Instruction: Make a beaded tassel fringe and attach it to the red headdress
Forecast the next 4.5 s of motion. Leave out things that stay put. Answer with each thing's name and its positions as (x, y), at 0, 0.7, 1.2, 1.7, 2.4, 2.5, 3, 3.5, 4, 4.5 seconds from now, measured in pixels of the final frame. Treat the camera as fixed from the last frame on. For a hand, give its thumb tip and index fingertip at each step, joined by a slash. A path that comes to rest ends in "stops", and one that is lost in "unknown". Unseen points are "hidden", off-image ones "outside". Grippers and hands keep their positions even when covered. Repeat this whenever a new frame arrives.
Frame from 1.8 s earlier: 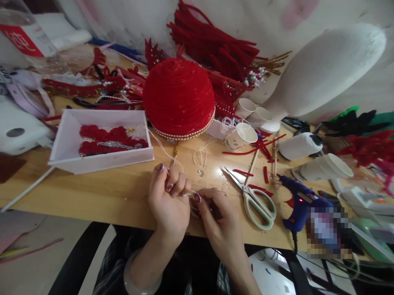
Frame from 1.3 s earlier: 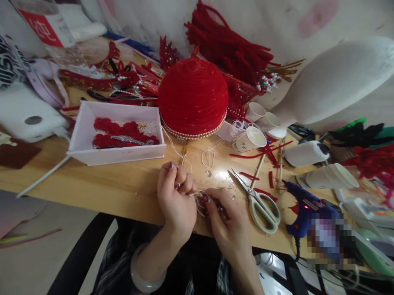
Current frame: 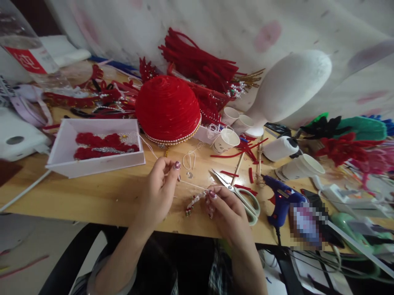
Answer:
beaded tassel fringe on white string: (196, 200) (211, 192) (247, 186) hidden hidden hidden hidden (329, 162) (233, 179) (216, 181)
left hand: (183, 166)/(180, 171) (206, 189)/(207, 196) (242, 175)/(234, 162) unknown
right hand: (210, 192)/(206, 197) (223, 194)/(210, 193) (301, 186)/(269, 199) unknown

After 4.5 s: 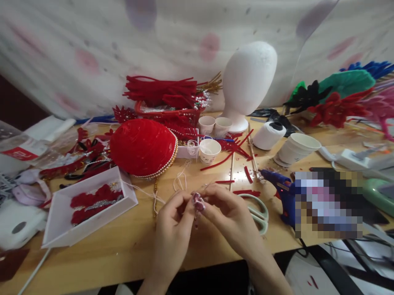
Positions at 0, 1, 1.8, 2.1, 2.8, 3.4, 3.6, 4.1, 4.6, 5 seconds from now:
beaded tassel fringe on white string: (197, 205) (206, 211) (203, 207) (200, 213) (200, 222) (195, 240) (191, 251) (200, 244) (201, 230) (206, 237)
left hand: (197, 195)/(201, 208) (206, 214)/(206, 224) (194, 213)/(201, 210) (193, 214)/(202, 214) (197, 234)/(206, 240) (189, 222)/(191, 237) (189, 218)/(183, 241) (189, 208)/(180, 225) (170, 200)/(155, 210) (187, 225)/(188, 221)
right hand: (198, 199)/(196, 197) (204, 201)/(210, 209) (208, 201)/(211, 209) (204, 203)/(205, 213) (195, 220)/(199, 234) (195, 239)/(200, 253) (196, 239)/(203, 256) (213, 237)/(215, 251) (213, 231)/(207, 240) (218, 235)/(212, 246)

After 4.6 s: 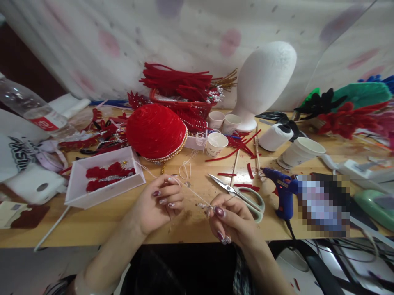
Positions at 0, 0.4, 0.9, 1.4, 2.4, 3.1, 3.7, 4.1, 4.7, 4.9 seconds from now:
beaded tassel fringe on white string: (205, 206) (210, 212) (200, 221) (206, 218) (209, 224) (212, 232) (215, 226) (212, 224) (215, 227) (216, 228)
left hand: (178, 180)/(165, 186) (194, 199)/(196, 196) (201, 218)/(203, 222) (198, 217)/(205, 219) (194, 223)/(203, 223) (199, 231)/(210, 236) (206, 221)/(208, 227) (208, 224)/(211, 227) (206, 227)/(216, 225) (206, 231)/(218, 227)
right hand: (216, 208)/(210, 215) (221, 211)/(214, 220) (212, 216)/(208, 224) (212, 216)/(210, 223) (217, 225)/(212, 228) (219, 239)/(212, 235) (221, 221)/(219, 227) (216, 220)/(216, 228) (220, 222)/(218, 226) (222, 222)/(217, 225)

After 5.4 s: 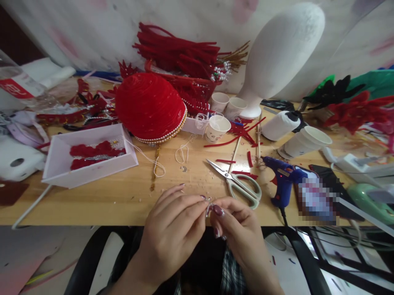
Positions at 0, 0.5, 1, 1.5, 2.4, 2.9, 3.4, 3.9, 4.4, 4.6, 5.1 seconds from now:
beaded tassel fringe on white string: (209, 207) (205, 204) (204, 203) (203, 201) (206, 201) (208, 199) (211, 203) (205, 202) (204, 200) (205, 202) (203, 205)
left hand: (202, 207)/(211, 208) (198, 202)/(207, 200) (197, 199)/(206, 200) (194, 198)/(199, 201) (198, 197)/(203, 204) (150, 192)/(148, 200) (202, 198)/(204, 207) (195, 192)/(198, 200) (189, 183)/(187, 192) (195, 185)/(190, 195) (203, 178)/(199, 186)
right hand: (214, 205)/(209, 211) (212, 200)/(205, 206) (209, 202)/(204, 205) (209, 200)/(200, 199) (211, 200)/(206, 203) (220, 196)/(215, 196) (219, 203)/(213, 205) (212, 204)/(206, 203) (213, 204)/(207, 203) (211, 208)/(210, 205) (206, 211)/(206, 202)

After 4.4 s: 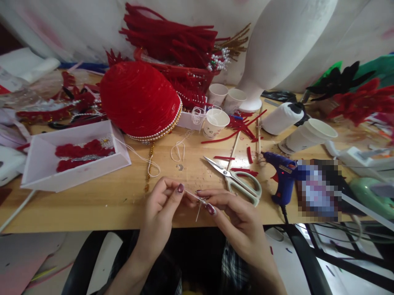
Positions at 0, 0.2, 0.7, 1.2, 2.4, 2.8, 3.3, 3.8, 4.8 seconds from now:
beaded tassel fringe on white string: (201, 202) (202, 205) (199, 207) (216, 196) (209, 193) (214, 193) (224, 199) (223, 204) (213, 210)
left hand: (185, 184)/(183, 193) (191, 186)/(186, 197) (199, 179)/(195, 187) (204, 189)/(207, 191) (203, 207)/(214, 205) (197, 210)/(207, 214) (214, 225)/(215, 241) (214, 232)/(222, 241) (198, 204)/(204, 233)
right hand: (210, 206)/(203, 206) (209, 210)/(207, 208) (203, 214)/(203, 204) (230, 197)/(228, 203) (223, 193)/(224, 193) (231, 195)/(235, 194) (239, 199)/(243, 203) (241, 202)/(242, 209) (227, 210)/(237, 209)

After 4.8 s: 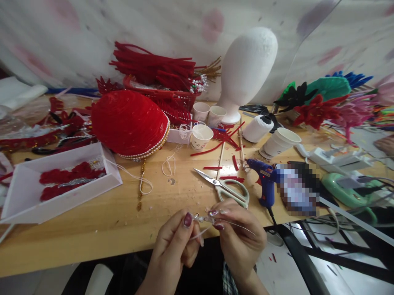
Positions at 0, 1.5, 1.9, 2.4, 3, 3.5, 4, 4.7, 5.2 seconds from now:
beaded tassel fringe on white string: (203, 219) (202, 216) (201, 208) (198, 200) (204, 199) (208, 204) (207, 205) (204, 211) (203, 213)
left hand: (189, 215)/(197, 244) (187, 214)/(195, 240) (189, 206)/(194, 231) (183, 204)/(184, 216) (196, 197)/(195, 201) (200, 200)/(203, 203) (198, 201)/(202, 205) (195, 206)/(199, 212) (192, 209)/(200, 212)
right hand: (216, 218)/(223, 215) (212, 218)/(213, 214) (216, 204)/(211, 205) (214, 199)/(209, 199) (216, 199)/(215, 199) (215, 202)/(216, 201) (213, 205)/(215, 200) (214, 212)/(209, 210) (212, 213)/(209, 217)

